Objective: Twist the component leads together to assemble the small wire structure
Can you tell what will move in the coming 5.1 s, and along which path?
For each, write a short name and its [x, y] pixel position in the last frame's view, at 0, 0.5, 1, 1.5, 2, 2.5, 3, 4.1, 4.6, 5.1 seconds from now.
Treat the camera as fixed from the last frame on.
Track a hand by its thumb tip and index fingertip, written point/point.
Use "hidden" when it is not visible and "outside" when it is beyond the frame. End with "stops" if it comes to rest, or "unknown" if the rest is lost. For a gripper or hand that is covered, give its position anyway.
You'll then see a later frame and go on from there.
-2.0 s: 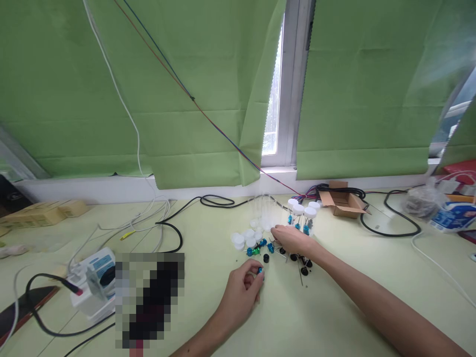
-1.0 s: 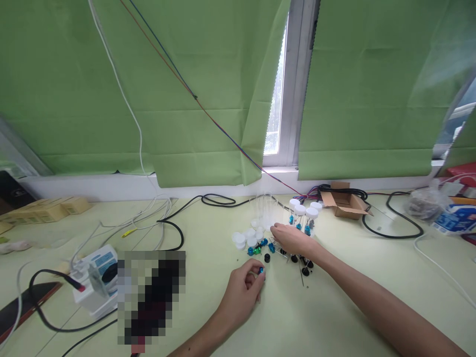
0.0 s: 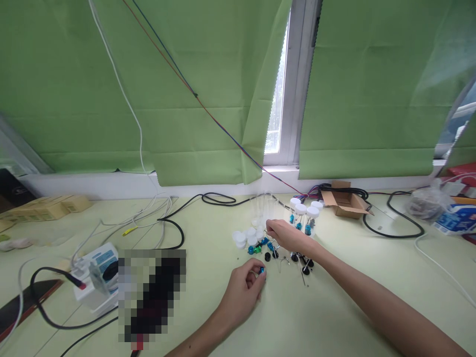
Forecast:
blue component with metal leads: [263, 270] [262, 270] [262, 269] [256, 265] [256, 266] [256, 264] [256, 266] [259, 271] [257, 266] [254, 263]
thin metal lead: hidden hidden hidden [262, 240] [262, 237] [262, 246] [262, 254] [264, 256] [263, 240] [261, 239]
left hand: [267, 271]/[268, 274] [268, 272]/[268, 275] [267, 270]/[267, 273] [262, 265]/[262, 265] [262, 266]/[262, 267] [261, 265]/[262, 264] [261, 266]/[262, 263] [263, 273]/[270, 266] [262, 267]/[263, 263] [260, 264]/[260, 261]
right hand: [270, 230]/[270, 236] [269, 229]/[269, 237] [267, 228]/[267, 235] [261, 241]/[262, 246] [268, 245]/[259, 238] [262, 257]/[261, 251] [262, 265]/[262, 257] [267, 264]/[265, 255] [259, 245]/[262, 246] [255, 237]/[260, 240]

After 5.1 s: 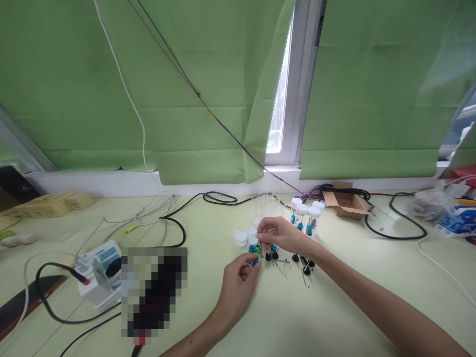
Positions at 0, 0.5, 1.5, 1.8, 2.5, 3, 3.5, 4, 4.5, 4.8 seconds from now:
blue component with metal leads: [255, 262] [257, 265] [258, 272] [258, 273] [253, 267] stops
thin metal lead: [262, 238] [261, 247] [256, 252] [255, 253] [250, 256] hidden hidden hidden hidden hidden
left hand: [261, 263]/[261, 260] [262, 266]/[262, 261] [262, 263]/[264, 269] [261, 260]/[264, 269] [256, 255]/[256, 266] stops
right hand: [256, 236]/[261, 240] [254, 239]/[261, 242] [255, 247]/[258, 248] [255, 249]/[258, 251] [267, 242]/[266, 245] [280, 257]/[278, 260] [281, 261]/[281, 266] [286, 257]/[286, 264] [302, 268]/[291, 272] [292, 262]/[291, 271]

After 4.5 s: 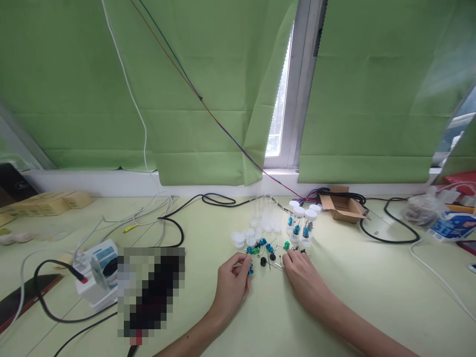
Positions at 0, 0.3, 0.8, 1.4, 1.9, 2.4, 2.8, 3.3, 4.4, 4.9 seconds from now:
thin bent metal lead: [277, 265] [277, 265] [278, 265] [279, 265] [281, 260] [280, 258] [283, 253] [264, 268] stops
left hand: [254, 256]/[252, 269] [253, 255]/[252, 268] [253, 255]/[253, 267] [254, 257]/[253, 269] [254, 256]/[253, 268] [254, 257]/[253, 269] [255, 255]/[254, 268] [257, 258]/[258, 269] [255, 258]/[262, 265] [260, 259]/[263, 270]
right hand: [299, 270]/[288, 275] [289, 264]/[288, 273] [288, 263]/[286, 272] [288, 264]/[287, 272] [290, 265]/[287, 273] [289, 261]/[287, 271] [286, 255]/[283, 260] [275, 271]/[267, 277] stops

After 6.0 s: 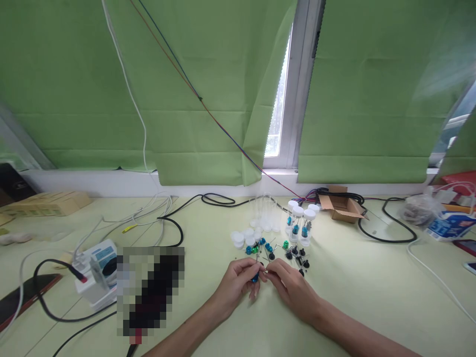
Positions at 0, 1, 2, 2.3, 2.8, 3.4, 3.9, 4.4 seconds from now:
blue component with metal leads: [254, 279] [244, 264] [245, 266] [245, 265] [247, 267] [246, 267] [247, 268] [250, 268]
thin bent metal lead: [264, 271] hidden hidden hidden hidden [258, 249] [257, 249] [254, 254]
left hand: [260, 264]/[265, 271] [248, 249]/[253, 258] [248, 249]/[254, 261] [246, 249]/[254, 260] [249, 251]/[256, 262] [248, 249]/[255, 259] [251, 251]/[256, 264] [257, 257]/[261, 258]
right hand: [271, 273]/[267, 279] [269, 256]/[264, 262] [261, 252]/[259, 259] [260, 254]/[258, 259] [262, 252]/[259, 259] [263, 249]/[261, 256] [264, 250]/[261, 255] [261, 253]/[258, 259]

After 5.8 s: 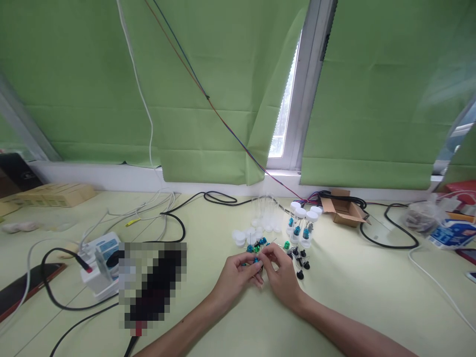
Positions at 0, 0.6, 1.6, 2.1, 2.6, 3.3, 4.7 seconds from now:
blue component with metal leads: [256, 261] [256, 262] [255, 262] [255, 263] [255, 263] [256, 263] [249, 253]
left hand: [265, 263]/[268, 263] [265, 263]/[266, 266] [265, 263]/[266, 266] [264, 263]/[265, 266] [265, 263]/[265, 267] [265, 264]/[264, 267] [257, 255]/[257, 255]

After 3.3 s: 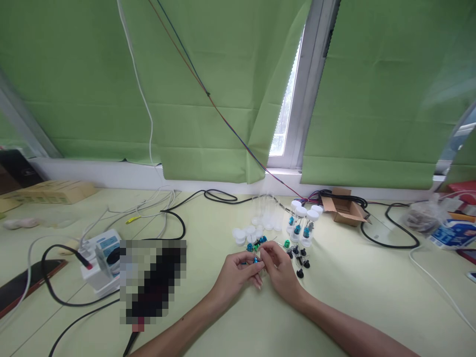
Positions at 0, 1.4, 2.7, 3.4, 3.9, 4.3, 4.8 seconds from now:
blue component with metal leads: [256, 261] [249, 251] [249, 253] [250, 252] [249, 255] stops
left hand: [266, 262]/[264, 265] [257, 253]/[257, 253] [259, 254]/[257, 256] [259, 254]/[258, 255] [258, 255]/[258, 256] [258, 254]/[258, 257] [255, 257]/[257, 262]
right hand: [262, 252]/[260, 255] [257, 257]/[253, 258] [262, 251]/[260, 253] [264, 251]/[261, 245] [266, 253]/[260, 253] [266, 256]/[263, 255] [265, 258]/[262, 259]

